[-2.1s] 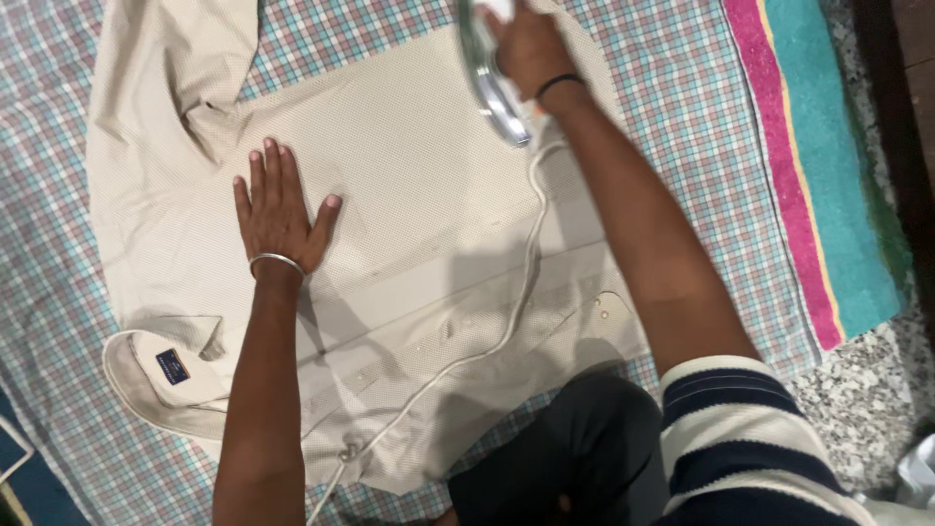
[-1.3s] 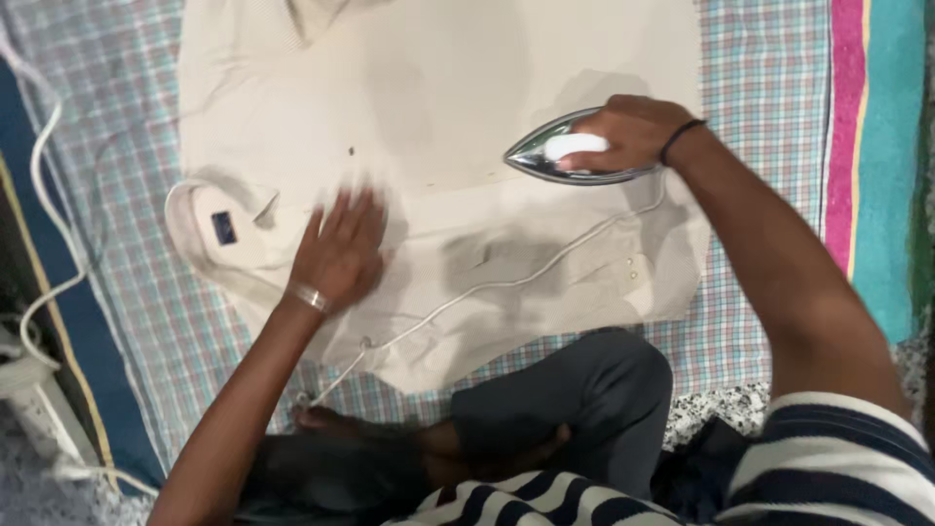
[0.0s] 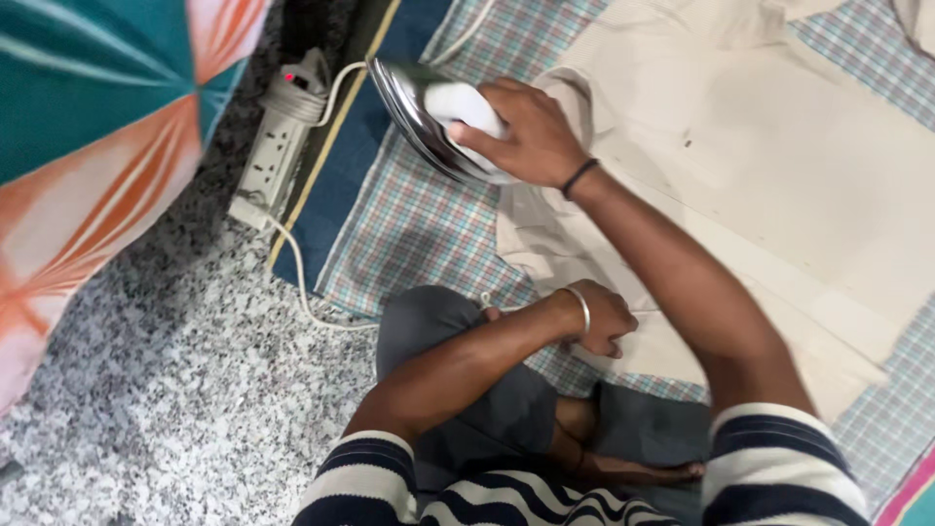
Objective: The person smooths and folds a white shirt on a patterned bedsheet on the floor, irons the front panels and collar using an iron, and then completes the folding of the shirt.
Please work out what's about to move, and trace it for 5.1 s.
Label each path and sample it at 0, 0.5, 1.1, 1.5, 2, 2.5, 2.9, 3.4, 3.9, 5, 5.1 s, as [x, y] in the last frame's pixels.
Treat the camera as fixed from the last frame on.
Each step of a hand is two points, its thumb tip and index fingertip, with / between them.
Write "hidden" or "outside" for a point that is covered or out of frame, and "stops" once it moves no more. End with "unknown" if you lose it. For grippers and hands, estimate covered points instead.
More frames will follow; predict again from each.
white button-up shirt: [723, 205] [723, 205] [723, 205] [723, 205] [723, 205] [723, 205] [721, 216] [750, 202] [780, 200] [782, 214] [783, 214]
white and chrome clothes iron: [441, 120] [443, 123] [442, 77] stops
white iron power cord: [489, 307] [663, 264] [589, 288] [573, 255] [292, 256] [460, 220] stops
left hand: [612, 355]/[612, 332] [599, 358]/[610, 334] [573, 328]/[579, 318] [521, 277]/[530, 267] [308, 350]/[313, 333] [606, 234]/[620, 230] [644, 103]/[653, 109] [670, 26]/[665, 16] [638, 142]/[680, 113] [626, 112]/[621, 111] [624, 112]/[620, 106]
right hand: [461, 135]/[475, 112] [446, 159]/[464, 120] [729, 415]/[745, 407] [709, 422]/[724, 413] [734, 425]/[738, 418] [929, 387]/[929, 378] outside outside outside outside outside

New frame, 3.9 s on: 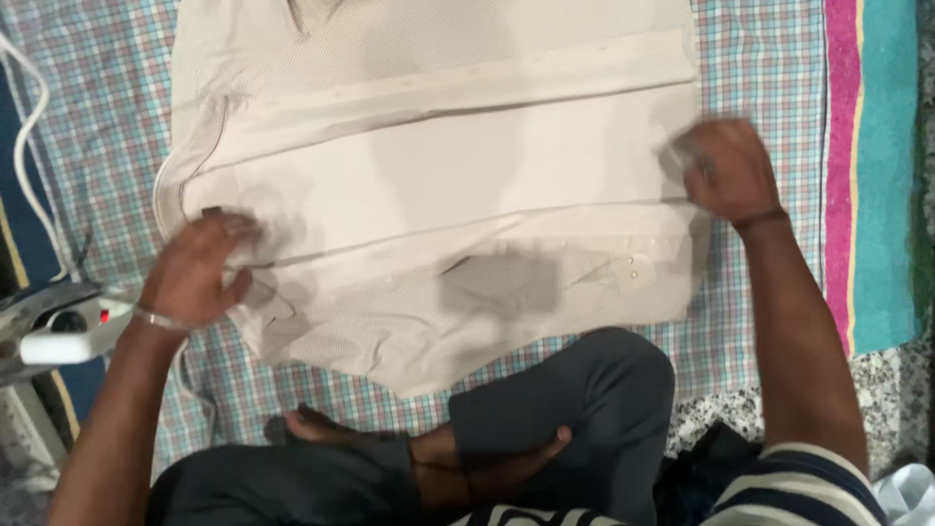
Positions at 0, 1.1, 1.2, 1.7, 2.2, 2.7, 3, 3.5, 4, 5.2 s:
white button-up shirt: [438, 183] [443, 199] [444, 198] [444, 195] [455, 196] [427, 189] [415, 205] [428, 184] [411, 192] [422, 190]
left hand: [248, 259]/[249, 214] [226, 235]/[220, 236] [230, 231]/[222, 229] [435, 271]/[434, 224] [369, 255]/[357, 214] [334, 288]/[327, 254] [253, 262]/[233, 241] [222, 220]/[204, 222] [211, 219]/[204, 209] [240, 215]/[217, 227]
right hand: [701, 162]/[692, 137] [710, 157]/[709, 157] [713, 156]/[710, 149] [526, 258]/[528, 203] [603, 225]/[615, 180] [536, 269]/[538, 239] [422, 260]/[418, 245] [321, 109]/[308, 104] [202, 130]/[206, 113] [312, 215]/[287, 203]

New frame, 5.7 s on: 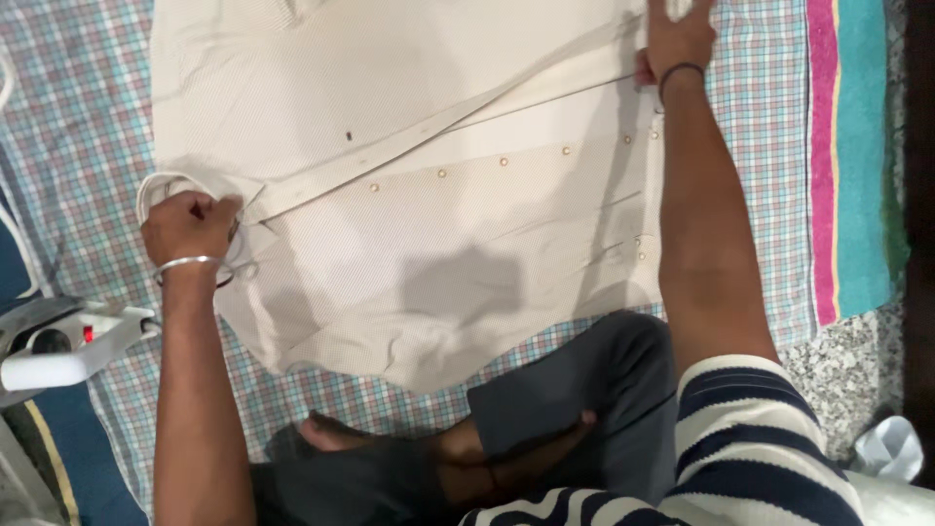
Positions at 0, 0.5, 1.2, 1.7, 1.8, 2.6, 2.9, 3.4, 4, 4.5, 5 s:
white button-up shirt: [431, 168] [438, 163] [421, 172] [421, 173] [423, 175] [404, 172] [410, 164] stops
left hand: [235, 200]/[216, 210] [232, 199]/[218, 219] [227, 199]/[219, 216] [231, 212]/[208, 229] [238, 214]/[213, 230] [230, 219]/[199, 219] [217, 211]/[193, 212] [187, 193]/[185, 196] [194, 199]/[198, 199] stops
right hand: outside/[684, 2] [649, 94]/[667, 67] [650, 113]/[668, 110] [660, 109]/[692, 103] [659, 111]/[689, 103] [428, 175]/[425, 137] [274, 219]/[267, 199] [199, 204]/[206, 200] [212, 203]/[214, 195] stops

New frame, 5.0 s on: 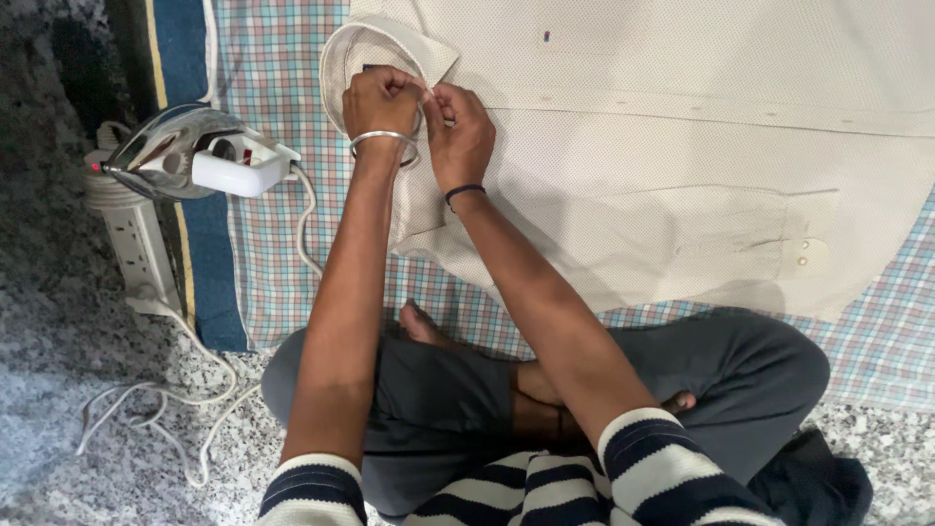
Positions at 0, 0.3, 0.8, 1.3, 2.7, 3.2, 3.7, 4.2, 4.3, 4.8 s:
white button-up shirt: [640, 111] [636, 115] [642, 112] [640, 114] [645, 121] [643, 123] [645, 114] [637, 120] [639, 125] [616, 125]
left hand: [416, 90]/[417, 87] [422, 87]/[420, 91] [416, 70]/[412, 83] [422, 98]/[419, 90] [427, 93]/[405, 92] [414, 98]/[401, 98] [430, 93]/[402, 90] [421, 99]/[397, 83] [420, 101]/[399, 82] [411, 126]/[410, 103]
right hand: [427, 97]/[436, 92] [432, 101]/[437, 88] [430, 115]/[430, 92] [428, 146]/[423, 125] [445, 107]/[443, 101] [433, 108]/[437, 106] [438, 104]/[439, 97] [439, 106]/[437, 102] [443, 107]/[439, 105] [439, 129]/[439, 112]

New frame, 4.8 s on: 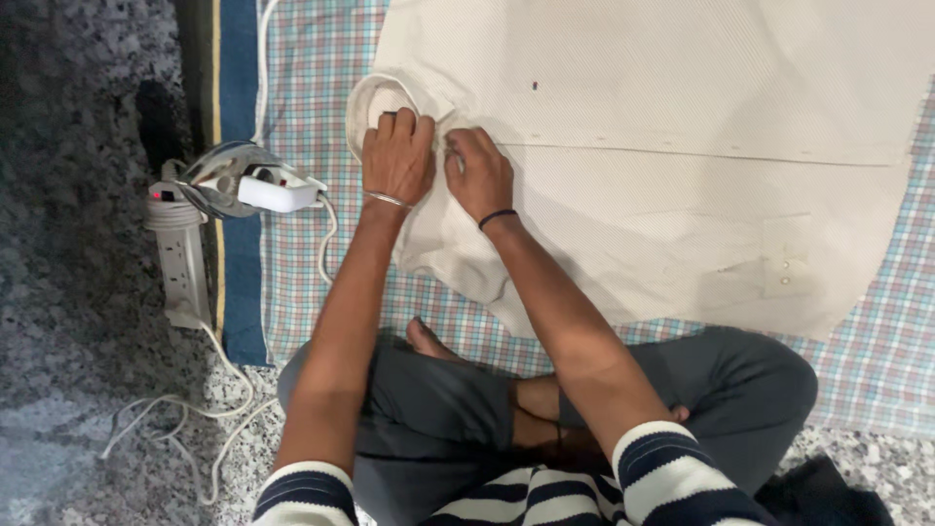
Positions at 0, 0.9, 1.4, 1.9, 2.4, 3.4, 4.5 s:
white button-up shirt: [617, 143] [618, 141] [608, 147] [621, 150] [603, 167] [649, 160] [634, 168]
left hand: [426, 149]/[424, 128] [431, 169]/[423, 165] [413, 162]/[411, 139] [418, 171]/[405, 163] [528, 170]/[535, 115] [465, 146]/[464, 149] [448, 145]/[419, 143]
right hand: [452, 151]/[451, 136] [451, 157]/[437, 128] [449, 165]/[442, 139] [442, 159]/[452, 157] [594, 164]/[599, 121] [913, 182]/[912, 175] [927, 194]/outside

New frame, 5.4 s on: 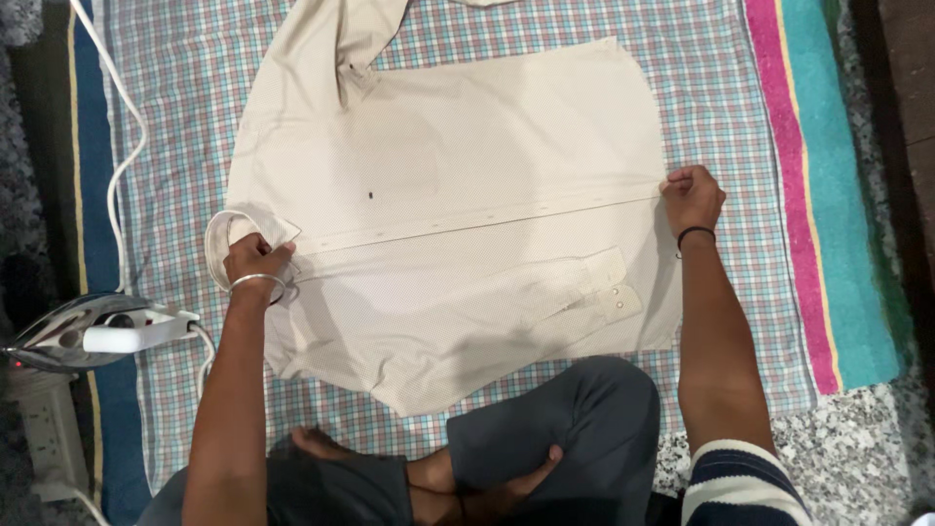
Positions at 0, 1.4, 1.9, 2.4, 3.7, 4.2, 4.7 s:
white button-up shirt: [453, 226] [459, 196] [460, 187] [461, 184] [462, 190] [460, 201] [449, 181]
left hand: [292, 248]/[271, 262] [420, 172]/[410, 127] [464, 136]/[465, 103] [382, 11]/[372, 12] unknown
right hand: [664, 185]/[672, 182] [595, 62]/[622, 28] [524, 25]/[531, 18] [526, 23]/[535, 26] [530, 22]/[534, 29] [533, 31]/[537, 28] [553, 61]/[552, 57]

